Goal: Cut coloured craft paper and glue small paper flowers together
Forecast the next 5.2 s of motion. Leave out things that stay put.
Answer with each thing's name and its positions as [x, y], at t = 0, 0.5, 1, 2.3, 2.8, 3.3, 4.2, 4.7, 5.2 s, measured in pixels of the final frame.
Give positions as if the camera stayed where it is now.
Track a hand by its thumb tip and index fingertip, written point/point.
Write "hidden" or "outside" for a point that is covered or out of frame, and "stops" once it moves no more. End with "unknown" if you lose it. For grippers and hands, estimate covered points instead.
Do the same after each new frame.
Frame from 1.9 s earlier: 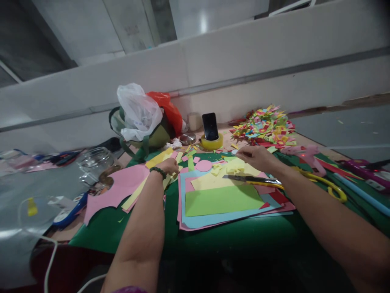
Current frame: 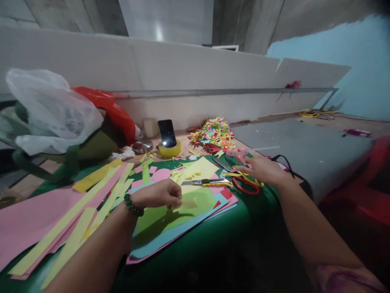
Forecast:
pink hot glue gun: [240, 155] [243, 150] [214, 195] [215, 195] [233, 154] stops
small yellow paper piece: [188, 203] [184, 207] [184, 208] [185, 208] [177, 176] [175, 162] [183, 167] [185, 167] [185, 170]
left hand: [179, 206]/[176, 206] [175, 212]/[173, 213] [177, 213]/[173, 213] [178, 215]/[173, 215] [177, 180]/[170, 181] [178, 170]/[171, 173] [183, 167]/[182, 171] [183, 169]/[183, 173] [185, 174]/[185, 176]
right hand: [234, 167]/[247, 171] [239, 154]/[243, 158] [211, 210]/[216, 208] [218, 211]/[229, 211] [226, 155]/[235, 165] [227, 164]/[235, 164] [181, 168]/[192, 170] [181, 171]/[193, 171] [184, 170]/[190, 163]

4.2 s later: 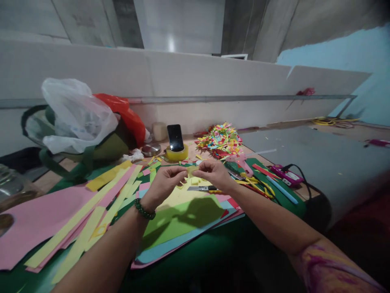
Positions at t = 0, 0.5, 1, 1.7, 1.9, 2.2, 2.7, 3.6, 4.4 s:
bunch of pink and yellow paper strips: [85, 216] [85, 216] [85, 216] [85, 216] [85, 216] [85, 216] [85, 216] [85, 216] [113, 185]
left hand: [191, 172]/[190, 175] [191, 174]/[191, 178] [193, 179]/[192, 181] [159, 158]/[156, 156] [150, 156]/[147, 155] [123, 160]/[124, 161] [129, 191]/[132, 180] [126, 182]/[119, 180] [124, 179]/[119, 180]
right hand: [189, 173]/[200, 175] [189, 176]/[201, 177] [192, 175]/[198, 168] [199, 168]/[197, 163] [197, 169]/[196, 162] [203, 156]/[203, 153] [201, 162]/[200, 161] [199, 165]/[199, 165] [199, 167]/[197, 169]

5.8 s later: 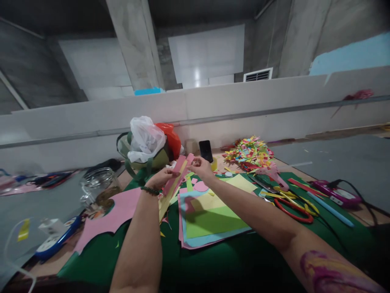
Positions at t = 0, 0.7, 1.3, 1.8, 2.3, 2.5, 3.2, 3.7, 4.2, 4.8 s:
bunch of pink and yellow paper strips: [174, 181] [166, 185] [147, 210] stops
pink paper strip: [184, 168] [185, 181] [217, 188] [206, 188] [208, 172] [210, 173] [220, 185] [220, 185] [221, 184] [207, 167]
left hand: [182, 175]/[183, 178] [177, 176]/[177, 178] [215, 177]/[216, 180] [202, 168]/[204, 167] [207, 170]/[211, 167] [209, 162]/[214, 168] [228, 178]/[226, 182] [230, 176]/[226, 185] [232, 177]/[227, 186] [214, 165]/[214, 168]
right hand: [186, 166]/[191, 161] [190, 166]/[196, 164] [216, 165]/[217, 161] [210, 188]/[204, 191] [211, 177]/[219, 186] [211, 177]/[218, 187] [219, 169]/[223, 165] [219, 168]/[223, 166] [220, 166]/[224, 167] [208, 182]/[210, 177]

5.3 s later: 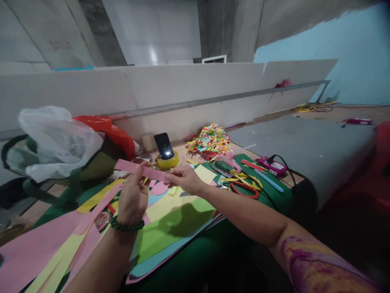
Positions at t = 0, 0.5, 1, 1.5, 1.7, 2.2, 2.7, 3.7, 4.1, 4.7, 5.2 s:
yellow-handled knife: [193, 194] [193, 194] [193, 194] [202, 187] [195, 196] [194, 196] [194, 198] [205, 192] hidden hidden hidden
pink paper strip: [143, 171] [155, 185] [153, 185] [155, 191] [159, 194] [160, 197] [159, 196] [145, 198] [159, 199] [162, 183] [165, 195]
left hand: [141, 163]/[146, 163] [151, 168]/[131, 152] [165, 175]/[166, 186] [162, 174]/[166, 181] [164, 176]/[171, 186] [168, 181]/[173, 193] [164, 179]/[169, 193] [158, 183]/[163, 194] [173, 195]/[172, 202] [159, 171]/[162, 184] [172, 177]/[172, 203]
right hand: [161, 177]/[165, 182] [169, 183]/[176, 188] [201, 190]/[199, 182] [212, 194]/[215, 196] [208, 203]/[208, 206] [204, 201]/[210, 208] [205, 206]/[213, 213] [213, 193]/[224, 202] [177, 189]/[175, 175] [172, 186]/[175, 192] [169, 184]/[167, 187]

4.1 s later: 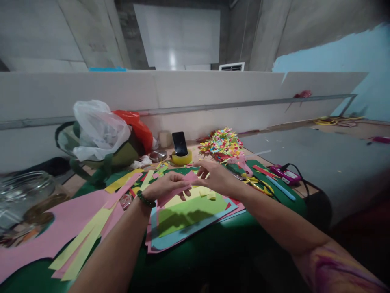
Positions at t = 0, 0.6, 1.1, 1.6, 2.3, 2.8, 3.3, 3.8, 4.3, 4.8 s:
pink paper strip: [179, 186] [182, 174] [185, 184] [188, 183] [193, 180] [192, 173] [192, 173] [191, 179] [189, 170] [184, 172]
left hand: [193, 184]/[190, 191] [180, 163]/[180, 176] [193, 168]/[191, 192] [202, 181]/[202, 173] [200, 174]/[202, 181] [198, 173]/[193, 182] [199, 173]/[197, 179] [198, 175]/[192, 181] [196, 170]/[191, 177] [187, 170]/[183, 173]
right hand: [196, 180]/[194, 169] [191, 177]/[193, 183] [189, 175]/[187, 178] [189, 175]/[189, 178] [193, 171]/[192, 163] [192, 170]/[193, 161] [193, 169]/[194, 161] [191, 173]/[192, 166] [191, 177]/[188, 163] [220, 182]/[223, 179]

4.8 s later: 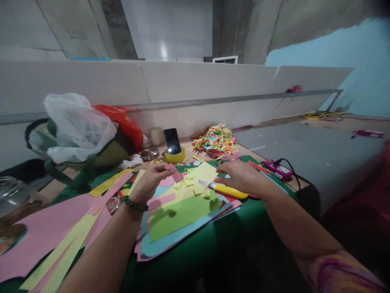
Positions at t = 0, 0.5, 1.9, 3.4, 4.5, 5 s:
yellow-handled knife: [223, 189] [222, 174] [206, 192] [198, 174] [219, 179] [219, 179]
pink paper strip: [174, 173] [173, 175] [169, 174] [176, 189] [155, 189] [149, 188]
left hand: [178, 171]/[174, 174] [177, 172]/[174, 176] [174, 170]/[170, 170] [182, 184]/[186, 172] [155, 195]/[159, 187] [152, 193]/[159, 177]
right hand: [213, 181]/[216, 177] [230, 181]/[229, 183] [215, 191]/[215, 194] [202, 173]/[205, 181] [185, 193]/[185, 193] [173, 200]/[170, 199]

